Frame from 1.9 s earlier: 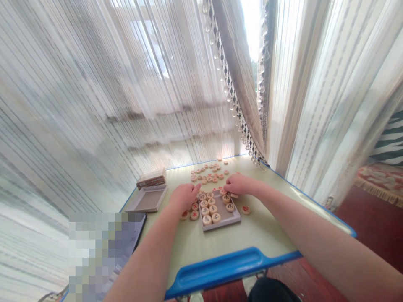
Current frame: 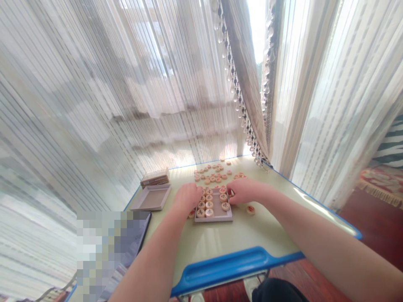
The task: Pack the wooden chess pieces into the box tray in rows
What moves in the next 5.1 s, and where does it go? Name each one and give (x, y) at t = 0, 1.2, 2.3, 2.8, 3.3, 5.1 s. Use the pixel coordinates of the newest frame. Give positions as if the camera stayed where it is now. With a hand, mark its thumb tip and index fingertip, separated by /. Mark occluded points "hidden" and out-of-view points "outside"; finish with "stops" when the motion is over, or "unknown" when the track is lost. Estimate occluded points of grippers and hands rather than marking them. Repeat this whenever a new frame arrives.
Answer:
round wooden chess piece: hidden (232, 192) (231, 187) (225, 198) (225, 198) (230, 201)
right hand: (231, 201)/(231, 197) (235, 195)/(230, 188) (230, 195)/(228, 190) (228, 205)/(225, 199) (227, 203)/(226, 197) (233, 176)/(235, 174)

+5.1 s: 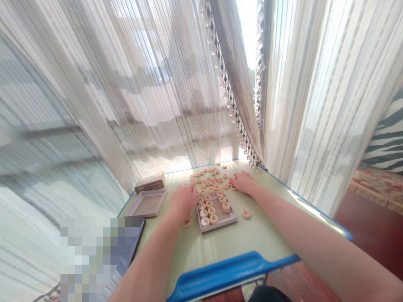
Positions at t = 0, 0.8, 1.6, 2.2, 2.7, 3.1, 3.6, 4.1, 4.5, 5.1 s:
right hand: (229, 180)/(231, 178) (228, 180)/(232, 177) (228, 180)/(231, 178) (228, 180)/(231, 177) (228, 180)/(231, 177) (227, 176)/(231, 174) (208, 179)/(203, 173) (203, 176)/(200, 174) (204, 179)/(201, 177) (211, 175)/(209, 176)

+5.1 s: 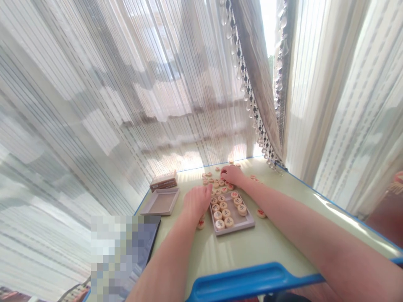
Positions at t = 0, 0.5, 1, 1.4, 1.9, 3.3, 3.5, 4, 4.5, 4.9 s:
round wooden chess piece: (224, 171) (226, 171) (225, 172) (230, 162) (263, 187) (251, 212) (253, 213) (253, 210) (253, 209) (250, 211)
left hand: (212, 185)/(208, 198) (210, 184)/(206, 197) (210, 185)/(206, 198) (209, 184)/(205, 197) (195, 179)/(200, 182) (204, 207)/(198, 205) (203, 206)/(198, 205) (203, 207)/(200, 207) stops
right hand: (224, 174)/(222, 175) (223, 174)/(224, 171) (223, 175)/(222, 175) (227, 164)/(227, 163) (266, 188)/(260, 179) (252, 216)/(246, 210) (254, 216)/(247, 209) (258, 214)/(247, 208) (256, 213)/(246, 207) (252, 217)/(244, 209)

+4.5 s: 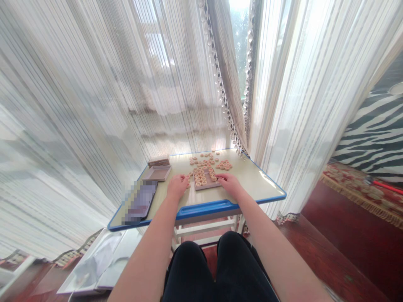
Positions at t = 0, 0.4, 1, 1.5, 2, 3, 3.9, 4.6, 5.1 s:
left hand: (187, 177)/(185, 179) (187, 177)/(185, 179) (188, 177)/(186, 180) (188, 177)/(186, 180) (188, 178)/(186, 180) (172, 182)/(174, 174) (173, 179)/(177, 175) (188, 162)/(190, 162) (192, 161)/(192, 165)
right hand: (220, 179)/(215, 177) (217, 181)/(213, 178) (217, 181)/(214, 179) (218, 182)/(214, 181) (217, 181)/(215, 183) (218, 181)/(216, 180) (221, 177)/(218, 175) (217, 165)/(213, 165) (222, 158)/(223, 159)

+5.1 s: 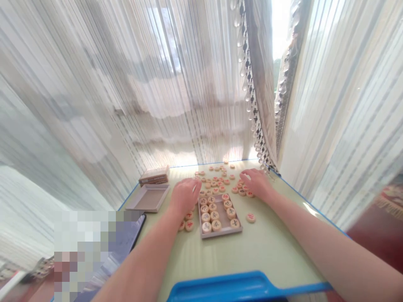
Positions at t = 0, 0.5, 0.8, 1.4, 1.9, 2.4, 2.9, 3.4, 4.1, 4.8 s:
left hand: (199, 182)/(200, 186) (184, 177)/(196, 187) (207, 186)/(210, 183) (200, 186)/(198, 195) (198, 190)/(200, 188) (194, 193)/(201, 192) (191, 192)/(198, 186) (192, 188)/(195, 186) (197, 189)/(200, 189) (199, 189)/(201, 190)
right hand: (242, 175)/(242, 175) (244, 179)/(246, 177) (242, 182)/(246, 180) (240, 183)/(240, 183) stops

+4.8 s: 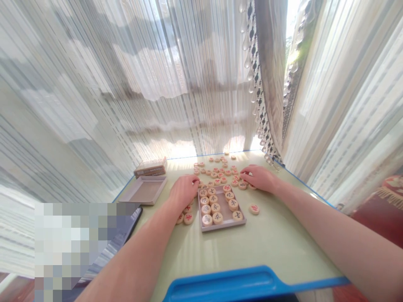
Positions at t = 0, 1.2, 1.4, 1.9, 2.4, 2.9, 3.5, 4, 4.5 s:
round wooden chess piece: hidden (198, 179) (197, 181) (198, 180) (209, 176) (220, 181) (224, 182) (225, 184) (227, 188)
left hand: (197, 181)/(199, 181) (199, 180)/(203, 182) (194, 183)/(202, 182) (197, 184)/(199, 180) (209, 176)/(205, 175) (222, 188)/(221, 177) (223, 189)/(224, 179) (225, 190)/(224, 183) (227, 194)/(225, 189)
right hand: (241, 174)/(240, 176) (241, 175)/(240, 176) (241, 175)/(240, 176) (241, 175)/(241, 177) (234, 180)/(230, 176) (224, 182)/(222, 186) (226, 178)/(228, 187) (228, 188)/(224, 183) (231, 196)/(229, 191)

